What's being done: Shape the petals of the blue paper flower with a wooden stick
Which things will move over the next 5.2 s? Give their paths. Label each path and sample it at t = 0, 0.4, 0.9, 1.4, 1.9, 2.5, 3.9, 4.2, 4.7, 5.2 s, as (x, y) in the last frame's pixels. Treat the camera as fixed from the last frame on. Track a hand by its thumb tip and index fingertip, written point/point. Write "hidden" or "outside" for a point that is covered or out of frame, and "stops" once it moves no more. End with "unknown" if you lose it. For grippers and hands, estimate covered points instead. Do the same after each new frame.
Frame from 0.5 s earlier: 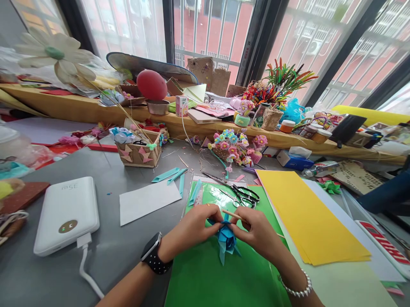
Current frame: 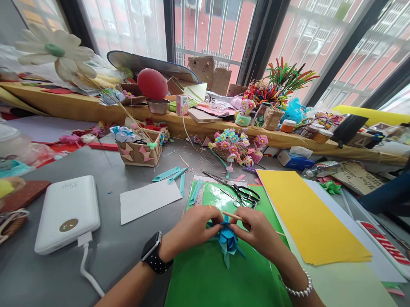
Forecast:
blue paper flower: (227, 239) (226, 240) (225, 238) (224, 237) (228, 235) (228, 235) (222, 228) stops
thin wooden stick: (240, 218) (240, 218) (242, 221) (242, 219) (243, 219) (248, 227) (244, 235) (242, 238) (246, 242) (245, 247)
left hand: (220, 226)/(220, 228) (221, 224)/(220, 226) (221, 222)/(221, 224) (219, 222)/(219, 224) (226, 219)/(225, 213) (228, 220)/(223, 218) (225, 212)/(219, 213) (225, 212)/(221, 213) (226, 209)/(220, 211) (224, 208)/(218, 210)
right hand: (231, 224)/(234, 229) (231, 223)/(234, 229) (230, 224)/(232, 229) (228, 222)/(228, 223) (234, 219)/(232, 225) (236, 225)/(231, 225) (234, 225)/(228, 223) (236, 226)/(224, 223) (239, 226)/(225, 222) (242, 232)/(226, 222)

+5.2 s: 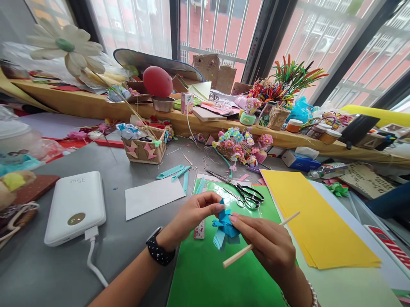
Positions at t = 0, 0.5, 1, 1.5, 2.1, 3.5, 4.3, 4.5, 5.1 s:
blue paper flower: (225, 225) (231, 211) (237, 199) (238, 199) (238, 203) (229, 201) (227, 207) (228, 208) (234, 202)
thin wooden stick: (250, 247) (260, 214) (264, 217) (257, 223) (259, 214) (246, 214) (242, 222) (242, 221) (251, 211)
left hand: (229, 207)/(222, 209) (226, 211)/(230, 213) (220, 216)/(233, 216) (238, 215)/(229, 207) (238, 218)/(227, 209) (230, 214)/(216, 185) (228, 222)/(233, 201) (226, 222)/(233, 203) (231, 207)/(209, 175)
right hand: (246, 232)/(231, 221) (249, 214)/(244, 210) (249, 219)/(243, 213) (251, 216)/(243, 216) (249, 210)/(246, 213) (241, 213)/(234, 214) (239, 218)/(230, 217) (239, 217)/(230, 216) (245, 210)/(240, 208)

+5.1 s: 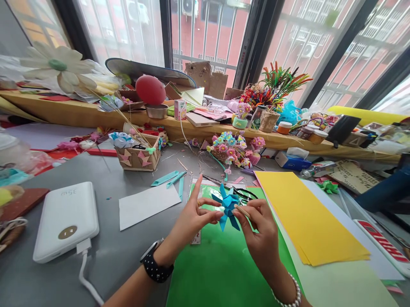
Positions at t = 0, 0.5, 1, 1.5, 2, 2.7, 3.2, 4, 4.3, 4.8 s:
blue paper flower: (228, 206) (228, 208) (227, 205) (228, 204) (231, 217) (231, 231) (230, 231) (225, 213) (220, 206) (223, 206)
thin wooden stick: (245, 213) (246, 214) (251, 218) (248, 216) (252, 221) (254, 223) (252, 224) (264, 221) (264, 208) (239, 217)
left hand: (225, 211)/(204, 180) (232, 223)/(222, 225) (230, 222)/(222, 220) (231, 226)/(218, 189) (232, 225)/(230, 205) (231, 219)/(228, 226) (230, 217)/(223, 231) (233, 229)/(222, 200) (226, 223)/(215, 192) (225, 220)/(219, 195)
right hand: (239, 213)/(233, 211) (239, 214)/(234, 213) (239, 215)/(236, 216) (240, 214)/(236, 217) (238, 217)/(236, 221) (237, 216)/(240, 229) (237, 218)/(241, 230) (251, 219)/(247, 209) (261, 215)/(255, 196) (241, 221)/(237, 216)

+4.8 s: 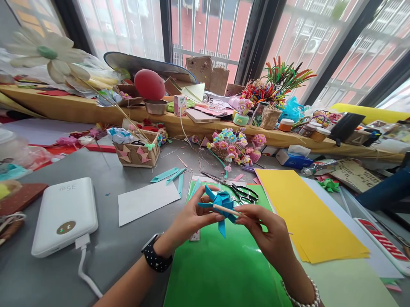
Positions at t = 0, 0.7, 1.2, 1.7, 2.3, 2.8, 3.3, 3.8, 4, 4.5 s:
blue paper flower: (222, 203) (223, 204) (223, 204) (224, 209) (226, 213) (226, 213) (225, 211) (225, 210) (225, 208) (224, 205)
thin wooden stick: (238, 215) (236, 214) (273, 222) (274, 231) (281, 239) (282, 241) (281, 242) (279, 238) (279, 237) (251, 225)
left hand: (225, 217)/(219, 192) (226, 214)/(216, 191) (222, 214)/(224, 214) (221, 214)/(222, 216) (223, 216)/(227, 221) (224, 218)/(227, 222) (224, 217)/(226, 222) (222, 215)/(226, 221) (221, 213)/(227, 219) (225, 221)/(213, 180)
right hand: (240, 218)/(236, 213) (233, 216)/(230, 216) (230, 215)/(225, 216) (228, 216)/(226, 219) (229, 214)/(229, 224) (227, 218)/(228, 227) (226, 218)/(227, 225) (226, 218)/(226, 224) (226, 218)/(226, 224) (229, 217)/(230, 222)

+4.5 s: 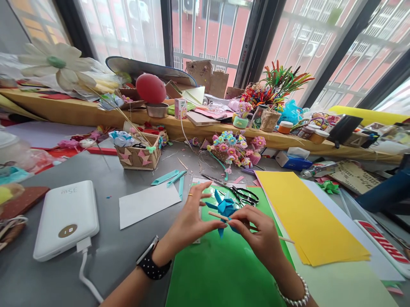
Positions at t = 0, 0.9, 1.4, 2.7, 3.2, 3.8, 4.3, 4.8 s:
blue paper flower: (225, 207) (221, 213) (222, 214) (223, 211) (222, 211) (222, 216) (223, 218) (216, 204)
thin wooden stick: (251, 228) (244, 230) (223, 227) (225, 222) (238, 217) (246, 235) (249, 236) (254, 222)
left hand: (225, 224)/(213, 183) (230, 234)/(228, 204) (232, 234)/(229, 208) (230, 234)/(231, 210) (232, 227)/(233, 218) (232, 234)/(228, 209) (231, 236)/(226, 211) (220, 218)/(217, 188)
right hand: (230, 220)/(230, 224) (228, 227)/(228, 231) (231, 228)/(229, 229) (231, 224)/(229, 225) (235, 223)/(232, 217) (237, 224)/(232, 226) (238, 225)/(233, 229) (241, 217)/(236, 212)

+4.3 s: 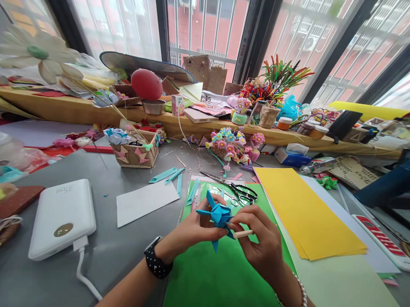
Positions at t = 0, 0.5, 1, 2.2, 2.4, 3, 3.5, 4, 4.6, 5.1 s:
blue paper flower: (220, 215) (213, 201) (218, 197) (219, 196) (221, 194) (218, 198) (223, 222) (223, 230) (220, 235) (227, 224)
thin wooden stick: (247, 233) (252, 219) (255, 213) (254, 213) (257, 213) (244, 220) (248, 222) (246, 228) (250, 226) (256, 221)
left hand: (229, 233)/(223, 208) (217, 216)/(215, 185) (214, 197)/(217, 201) (212, 192)/(213, 208) (210, 190)/(215, 209) (218, 212)/(220, 206) (222, 214)/(226, 216) (224, 219)/(221, 220) (225, 217)/(224, 222) (227, 225)/(227, 215)
right hand: (235, 222)/(230, 226) (239, 214)/(234, 209) (240, 210)/(237, 215) (240, 209)/(239, 216) (242, 208)/(242, 218) (233, 217)/(235, 228) (232, 219)/(229, 212) (231, 220)/(229, 225) (227, 225)/(229, 223) (233, 218)/(232, 216)

